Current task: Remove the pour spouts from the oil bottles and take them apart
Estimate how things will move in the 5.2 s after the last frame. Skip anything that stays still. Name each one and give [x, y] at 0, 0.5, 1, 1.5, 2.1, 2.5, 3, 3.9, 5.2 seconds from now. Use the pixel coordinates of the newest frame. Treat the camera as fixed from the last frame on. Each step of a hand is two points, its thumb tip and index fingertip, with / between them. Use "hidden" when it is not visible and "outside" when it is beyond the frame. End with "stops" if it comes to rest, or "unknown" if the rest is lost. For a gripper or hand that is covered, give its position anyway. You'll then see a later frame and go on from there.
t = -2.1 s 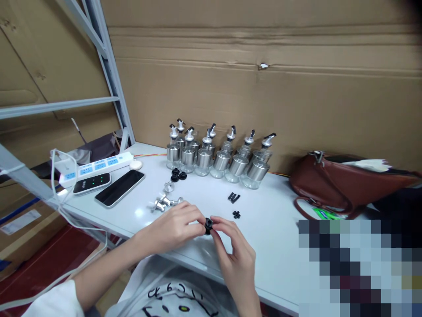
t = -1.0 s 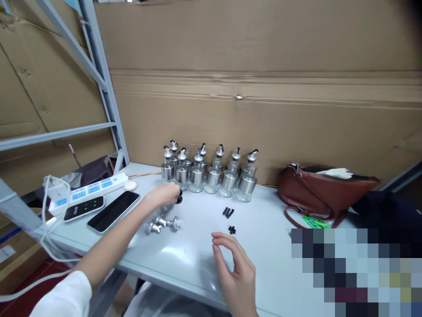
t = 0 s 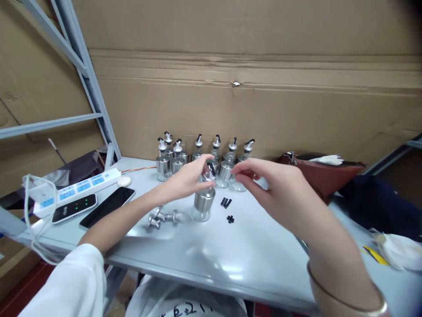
glass oil bottle with steel sleeve: [204, 201] [211, 216] [211, 215] [207, 216] [204, 215] [201, 213] [199, 210] [195, 175] [195, 168]
metal pour spout: [209, 172] [219, 185] [217, 185] [213, 180] [210, 178] [210, 174] [205, 169] [240, 144] [197, 189]
black spout lever: [211, 166] hidden hidden hidden hidden hidden hidden [251, 131] [223, 191]
left hand: [215, 183]/[214, 158] [230, 199]/[227, 194] [223, 192]/[222, 197] [217, 189]/[218, 194] [216, 191]/[216, 190] [217, 188]/[213, 193] [212, 186]/[208, 195] [195, 166]/[197, 158] [199, 197]/[194, 193]
right hand: [238, 174]/[234, 179] [215, 184]/[230, 192] [220, 186]/[228, 193] [215, 183]/[219, 187] [206, 174]/[217, 183] [210, 176]/[214, 182] [201, 171]/[207, 178] [243, 127]/[234, 144] [228, 188]/[226, 194]

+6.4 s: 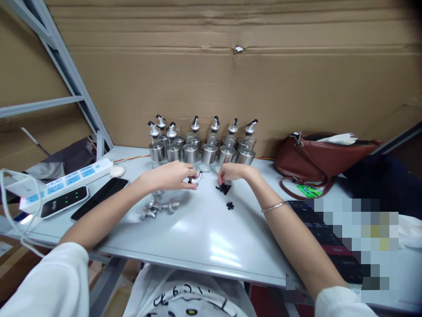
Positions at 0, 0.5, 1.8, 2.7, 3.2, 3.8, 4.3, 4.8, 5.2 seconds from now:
metal pour spout: [194, 179] [195, 180] [194, 179] [194, 179] [200, 172] [199, 170] [197, 170] [193, 159] [201, 166]
black rubber stopper: hidden hidden hidden hidden hidden [194, 180] [192, 173] [187, 160] [200, 175]
left hand: [197, 188]/[195, 182] [197, 188]/[195, 182] [196, 188]/[194, 182] [198, 187]/[195, 184] [197, 176]/[195, 177] [202, 168]/[196, 172] [202, 162]/[200, 171] [196, 162]/[196, 167] [203, 158]/[199, 165]
right hand: [227, 180]/[220, 186] [222, 184]/[217, 182] [232, 185]/[225, 184] [217, 170]/[219, 175] [204, 168]/[212, 177] [203, 163]/[212, 173] [204, 158]/[213, 168] [201, 150]/[209, 160] [207, 148]/[219, 157]

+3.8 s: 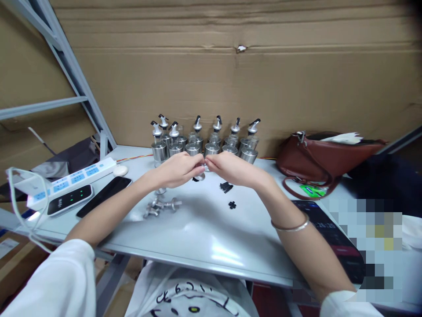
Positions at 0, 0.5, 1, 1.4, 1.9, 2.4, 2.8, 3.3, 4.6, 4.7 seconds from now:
metal pour spout: [201, 169] [200, 169] [196, 158] [204, 165] [199, 178] [199, 181] [199, 181] [199, 158] [205, 149] [204, 149]
small black spout cap: hidden hidden hidden [207, 147] [222, 185] [229, 199] stops
black rubber stopper: [196, 179] [195, 172] [190, 159] [202, 174] [195, 183] [194, 186] [194, 186] [201, 165] [212, 150] [211, 150]
left hand: [205, 168]/[199, 171] [205, 161]/[203, 170] [199, 161]/[199, 166] [206, 157]/[201, 164] [203, 171]/[198, 175] [204, 176]/[198, 178] [204, 177]/[198, 180] [199, 149]/[193, 157] [195, 154]/[199, 145] [195, 155]/[197, 145]
right hand: [206, 162]/[214, 172] [206, 158]/[216, 168] [204, 149]/[212, 159] [209, 147]/[222, 156] [228, 183]/[221, 185] [232, 197]/[229, 198] [223, 201]/[230, 200] [200, 172]/[206, 173] [207, 144]/[216, 160] [205, 144]/[216, 160]

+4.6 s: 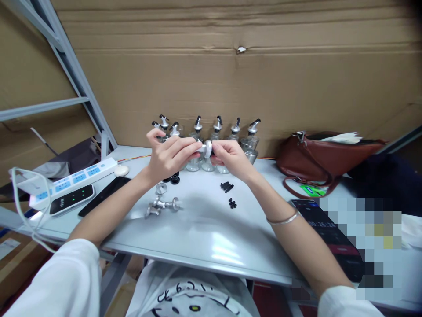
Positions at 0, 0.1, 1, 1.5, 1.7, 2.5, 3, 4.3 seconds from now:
metal pour spout: [206, 149] [205, 149] [205, 151] [208, 159] [209, 157] [209, 172] [212, 166] [206, 155]
black rubber stopper: [212, 150] [211, 150] hidden hidden hidden [218, 172] [219, 160] [212, 154]
left hand: [196, 153]/[200, 145] [196, 155]/[198, 145] [200, 157]/[194, 151] [209, 172]/[197, 163] [204, 157]/[196, 165] [215, 163]/[202, 179] [213, 161]/[207, 170] [203, 155]/[196, 155]
right hand: [208, 144]/[217, 159] [206, 144]/[216, 160] [211, 144]/[218, 162] [209, 141]/[220, 165] [213, 140]/[220, 167] [221, 179]/[214, 171] [223, 160]/[218, 163] [207, 146]/[217, 157]

